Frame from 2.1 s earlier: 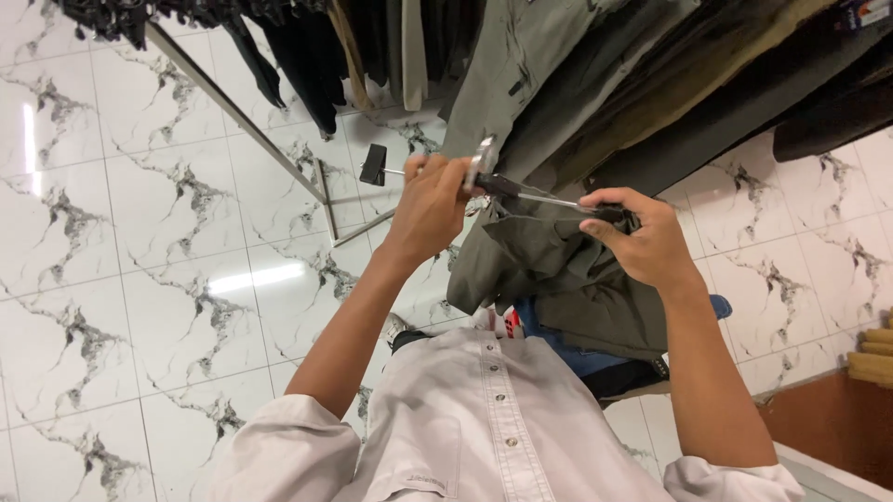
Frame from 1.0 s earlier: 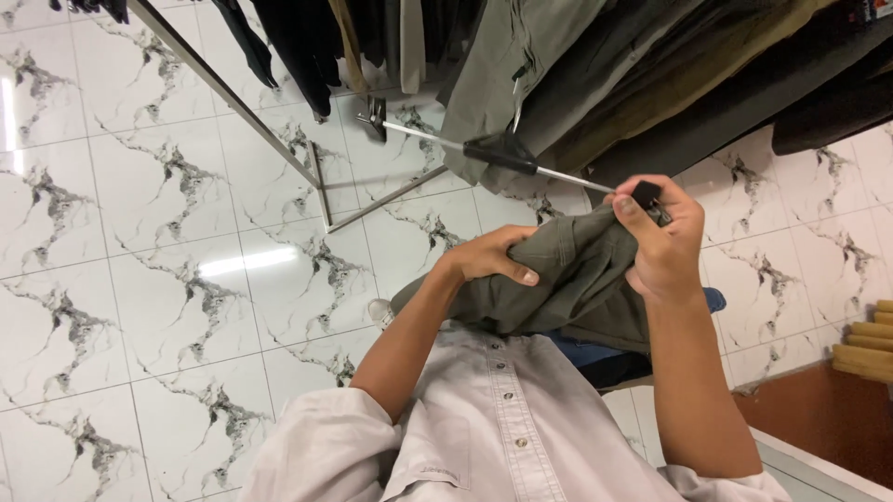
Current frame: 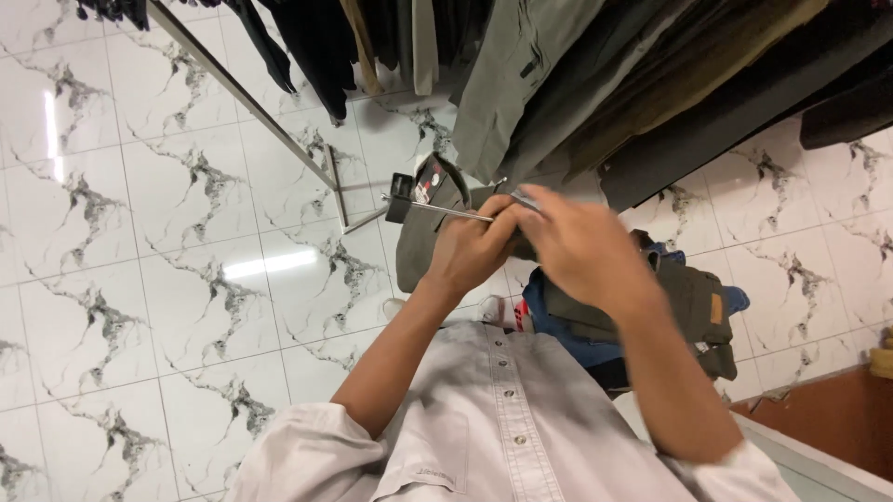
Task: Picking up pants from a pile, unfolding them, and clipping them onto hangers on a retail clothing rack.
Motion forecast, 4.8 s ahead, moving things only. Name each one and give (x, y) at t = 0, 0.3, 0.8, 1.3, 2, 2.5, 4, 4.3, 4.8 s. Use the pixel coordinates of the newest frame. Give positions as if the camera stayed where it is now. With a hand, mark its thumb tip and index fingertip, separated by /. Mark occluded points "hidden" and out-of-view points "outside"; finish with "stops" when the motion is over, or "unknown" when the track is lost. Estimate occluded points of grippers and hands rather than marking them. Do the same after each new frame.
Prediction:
black and metal clip hanger: (519, 212) (509, 224) (546, 174) (577, 177) (563, 177) (562, 168) (573, 195) (569, 199) (594, 174)
olive green pants: (440, 230) (424, 230) (495, 244) (514, 224) (506, 234) (512, 236) (487, 252) (498, 250) (511, 234)
left hand: (513, 228)/(516, 214) (495, 215)/(500, 205) (438, 247)/(435, 192) (398, 207)/(396, 209) (407, 198)/(410, 184) (383, 193)/(408, 188) (429, 233)/(420, 217) (414, 211)/(419, 211) (439, 215)/(432, 223)
right hand: (531, 208)/(527, 193) (489, 268)/(494, 195) (549, 213)/(539, 176) (604, 176)/(589, 186) (577, 191)/(584, 172) (577, 177)/(583, 162) (571, 206)/(587, 217) (579, 198)/(585, 193) (594, 181)/(635, 211)

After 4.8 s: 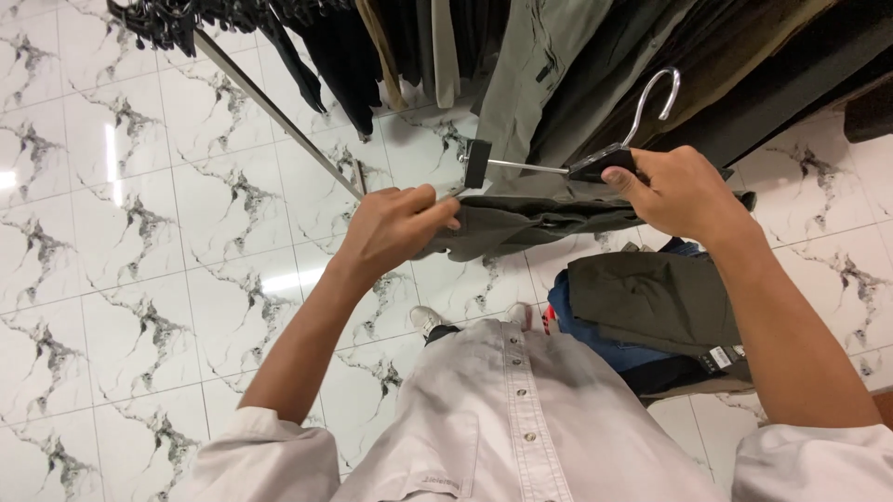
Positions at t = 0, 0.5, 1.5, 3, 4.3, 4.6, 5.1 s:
black and metal clip hanger: (604, 165) (607, 175) (589, 207) (516, 212) (553, 211) (519, 246) (535, 149)
olive green pants: (523, 226) (521, 238) (524, 238) (481, 249) (474, 238) (474, 239) (458, 205)
left hand: (452, 210)/(446, 216) (423, 207)/(429, 229) (451, 219)/(499, 209) (453, 225)/(492, 217) (453, 197)/(461, 204) (453, 189)/(454, 195) (380, 186)/(385, 182)
right hand: (604, 170)/(648, 199) (606, 182)/(658, 208) (595, 212)/(600, 200) (513, 203)/(501, 191) (518, 205)/(520, 183) (519, 243)/(511, 235) (510, 153)/(523, 134)

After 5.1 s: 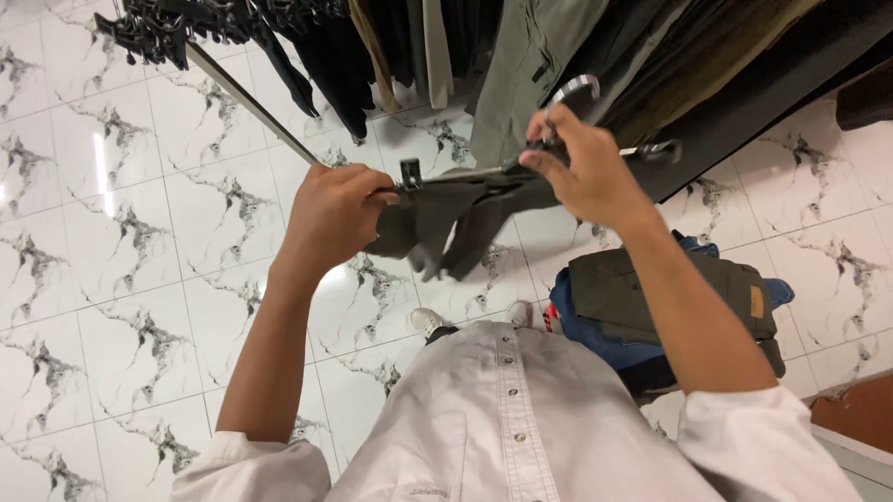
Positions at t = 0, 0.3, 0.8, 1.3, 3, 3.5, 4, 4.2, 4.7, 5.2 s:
black and metal clip hanger: (544, 153) (515, 149) (529, 115) (590, 127) hidden (615, 97) outside outside outside outside
olive green pants: (467, 212) (513, 205) (545, 197) (563, 223) (595, 139) (554, 178) (512, 125) (521, 72) outside outside
left hand: (387, 196)/(392, 192) (463, 202)/(460, 138) (526, 154)/(531, 143) (565, 185)/(580, 160) (431, 209)/(429, 200) (424, 232)/(420, 219) (456, 189)/(455, 178) (491, 146)/(492, 138) (548, 32)/(544, 25) (647, 6)/outside
right hand: (519, 159)/(532, 139) (493, 149)/(493, 124) (548, 122)/(561, 96) (583, 144)/(614, 158) (779, 5)/outside (618, 106)/(620, 97) (556, 10)/(557, 16) outside outside outside

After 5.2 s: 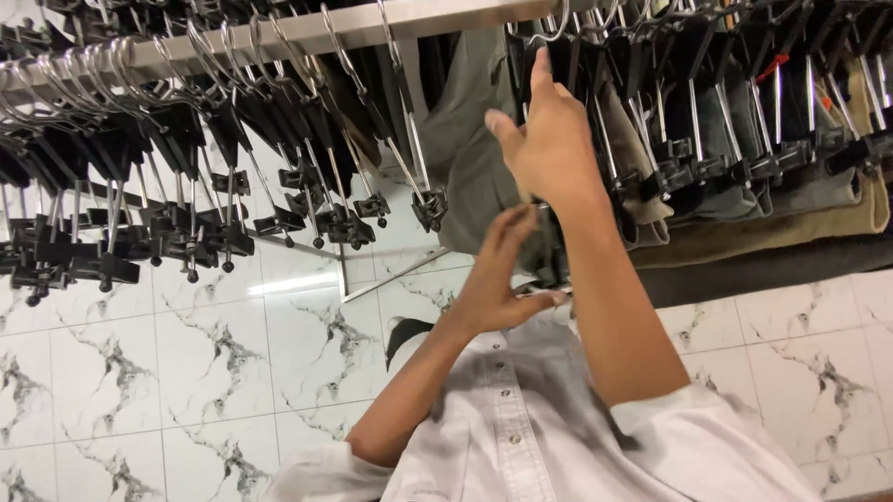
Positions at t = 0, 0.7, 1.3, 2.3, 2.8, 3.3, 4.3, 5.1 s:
black and metal clip hanger: (530, 63) (501, 99) (501, 99) (501, 99) hidden hidden hidden hidden
olive green pants: (481, 174) (474, 200) (480, 191) (492, 203) (492, 203) (492, 203) (492, 203) hidden
olive green pants: (606, 448) (606, 448) (606, 448) (606, 448) (606, 448) (625, 446) (645, 487) (402, 448)
left hand: (558, 299)/(536, 216) (444, 200)/(430, 178) (494, 200)/(481, 158) (427, 363)/(433, 348) (457, 417)/(463, 403) outside/(493, 497) outside/(604, 492) (145, 481)/(166, 482)
right hand: (494, 119)/(547, 55) (529, 255)/(565, 219) (476, 276)/(509, 242) (506, 384)/(523, 367) outside (644, 490)/(652, 501) outside unknown

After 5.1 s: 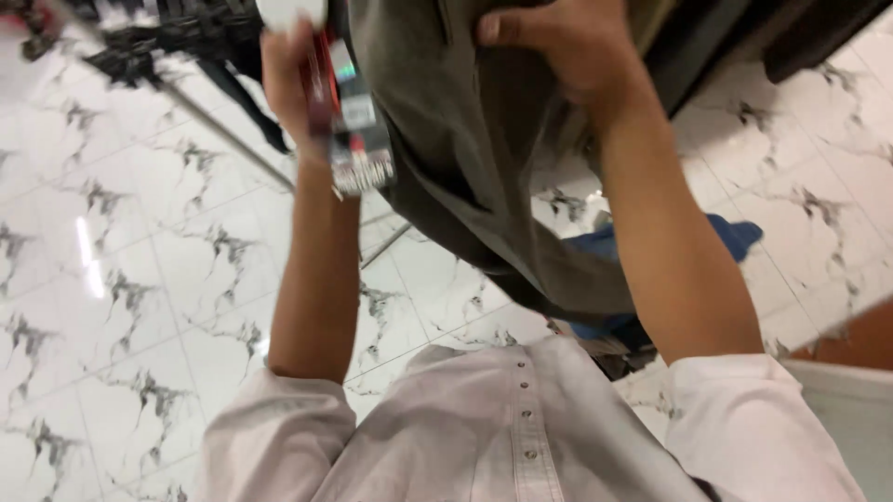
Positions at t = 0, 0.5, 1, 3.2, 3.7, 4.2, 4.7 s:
olive green pants: (467, 139) (371, 115) (376, 140) (440, 137) (437, 160) (433, 194) (416, 214)
left hand: (299, 42)/(308, 70) (298, 155)/(191, 68) (308, 97)/(197, 32) (253, 159)/(150, 146) (339, 193)/(283, 185) (345, 225)/(281, 221) (360, 233)/(321, 221)

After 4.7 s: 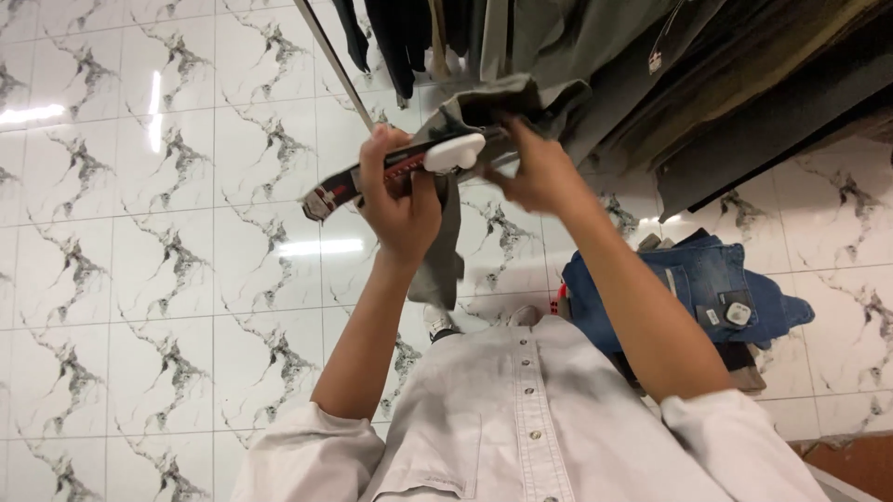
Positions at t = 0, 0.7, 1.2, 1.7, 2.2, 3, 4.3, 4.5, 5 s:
olive green pants: (467, 160) (482, 182) (499, 194) (490, 193) (491, 171) (427, 159) (495, 221) (486, 238) (504, 236)
left hand: (407, 156)/(374, 127) (371, 239)/(355, 200) (473, 186)/(502, 151) (347, 127)/(365, 123) (324, 148)/(345, 124) (505, 176)/(497, 113) (521, 187)/(524, 186) (508, 173)/(523, 181) (511, 217)/(491, 198)
right hand: (485, 177)/(493, 128) (509, 152)/(493, 145) (523, 189)/(534, 160) (623, 146)/(642, 143) (644, 125)/(642, 111) (503, 144)/(521, 126) (531, 184)/(543, 147) (520, 199)/(517, 171) (507, 207)/(520, 192)

